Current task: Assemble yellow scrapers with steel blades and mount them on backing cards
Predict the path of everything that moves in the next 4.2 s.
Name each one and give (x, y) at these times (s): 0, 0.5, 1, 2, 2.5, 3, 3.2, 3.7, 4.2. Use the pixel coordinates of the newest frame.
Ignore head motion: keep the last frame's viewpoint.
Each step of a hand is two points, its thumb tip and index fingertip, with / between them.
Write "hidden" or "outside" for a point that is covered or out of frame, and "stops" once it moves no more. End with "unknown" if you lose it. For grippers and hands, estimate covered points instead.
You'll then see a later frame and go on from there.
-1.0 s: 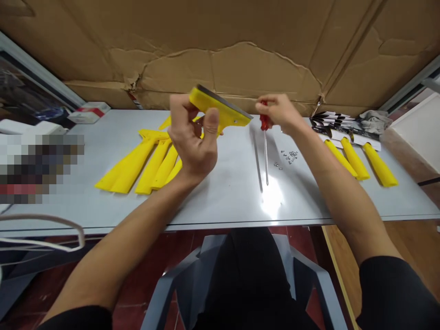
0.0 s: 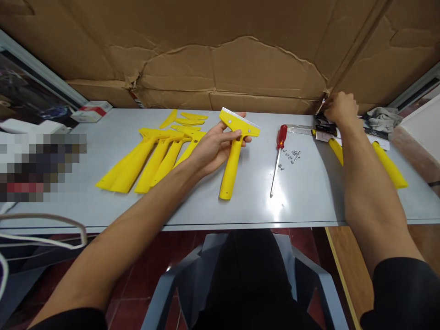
yellow scraper with steel blade: (234, 153) (229, 154) (223, 143) (214, 136) (220, 135) (216, 120) (214, 116) (246, 149) (254, 154)
printed backing card: hidden (312, 85) (280, 128) (260, 146) (262, 149) (263, 150) (255, 152) (242, 127) (250, 118)
left hand: (246, 134)/(245, 118) (244, 131)/(238, 128) (237, 125)/(230, 101) (224, 113)/(212, 101) (224, 110)/(213, 107) (205, 95)/(203, 98) (207, 93)/(203, 91) (241, 126)/(236, 122) (227, 129)/(226, 85)

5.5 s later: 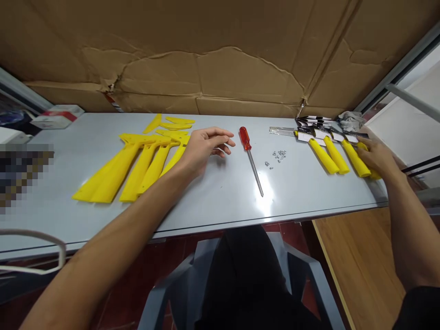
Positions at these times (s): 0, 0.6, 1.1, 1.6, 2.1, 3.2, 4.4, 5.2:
yellow scraper with steel blade: (369, 161) (360, 158) stops
yellow scraper handle: (176, 158) (176, 158) (176, 161) (183, 165) (213, 159) (230, 168) (230, 171) (233, 174)
steel blade strip: hidden hidden hidden hidden (279, 130) (280, 132) (280, 122) (266, 134)
yellow scraper with printed card: (354, 158) (346, 152) stops
left hand: (232, 139)/(233, 138) (232, 141)/(233, 140) (191, 129)/(185, 132) (208, 151)/(203, 137) (223, 136)/(225, 143) (244, 147)/(240, 144) (245, 151)/(242, 148) (252, 158)/(249, 153)
right hand: (357, 150)/(359, 139) (355, 144)/(362, 134) (274, 127)/(267, 126) (273, 137)/(266, 136) (289, 130)/(285, 125) (283, 135)/(279, 131) (280, 123)/(293, 103) (266, 136)/(283, 101)

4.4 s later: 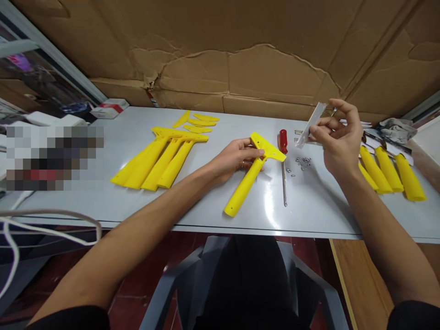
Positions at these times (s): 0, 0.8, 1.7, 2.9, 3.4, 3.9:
yellow scraper handle: (252, 174) (252, 179) (250, 176) (240, 188) (246, 193) (249, 194)
steel blade strip: (311, 125) (296, 137) (275, 145) (265, 157) (265, 161) (255, 160)
left hand: (268, 153)/(265, 150) (275, 162)/(271, 157) (279, 158)/(271, 149) (277, 160)/(263, 163) (262, 159)/(260, 149) (248, 161)/(247, 142)
right hand: (312, 126)/(329, 104) (296, 140)/(319, 101) (280, 150)/(279, 148) (262, 168)/(266, 168) (267, 166)/(268, 156) (260, 176)/(263, 171)

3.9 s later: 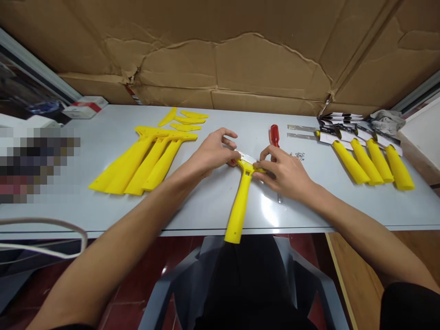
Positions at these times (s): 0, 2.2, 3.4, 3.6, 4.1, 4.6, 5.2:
yellow scraper handle: (242, 192) (250, 190) (253, 190) (246, 171) (214, 149) (235, 162) (244, 160)
steel blade strip: (247, 158) (258, 174) (258, 174) (258, 174) (248, 185) (267, 146) (262, 146)
small yellow clamp plate: (168, 116) (172, 83) (296, 144) (279, 151) (263, 172) (285, 155) (281, 159)
left hand: (241, 159)/(239, 139) (222, 84)/(206, 105) (245, 159)/(242, 160) (241, 141)/(235, 140) (240, 113)/(230, 107) (262, 135)/(262, 135) (269, 143)/(264, 136)
right hand: (254, 174)/(256, 168) (296, 134)/(288, 133) (287, 151)/(283, 140) (271, 159)/(269, 155) (267, 179)/(258, 178) (262, 160)/(272, 161) (260, 163)/(266, 159)

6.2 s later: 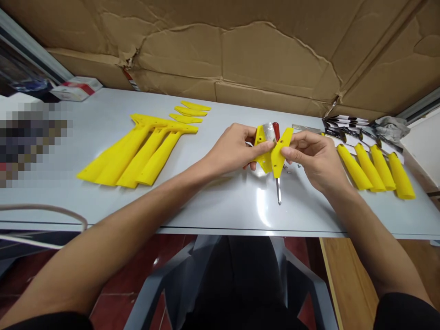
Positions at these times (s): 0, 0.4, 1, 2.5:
steel blade strip: (269, 138) (270, 136) (270, 139) (279, 148)
left hand: (276, 147)/(270, 153) (283, 150)/(273, 153) (274, 148)/(273, 153) (273, 166)/(275, 163)
right hand: (281, 156)/(281, 144) (271, 158)/(272, 153) (274, 156)/(274, 153) (268, 156)/(276, 152)

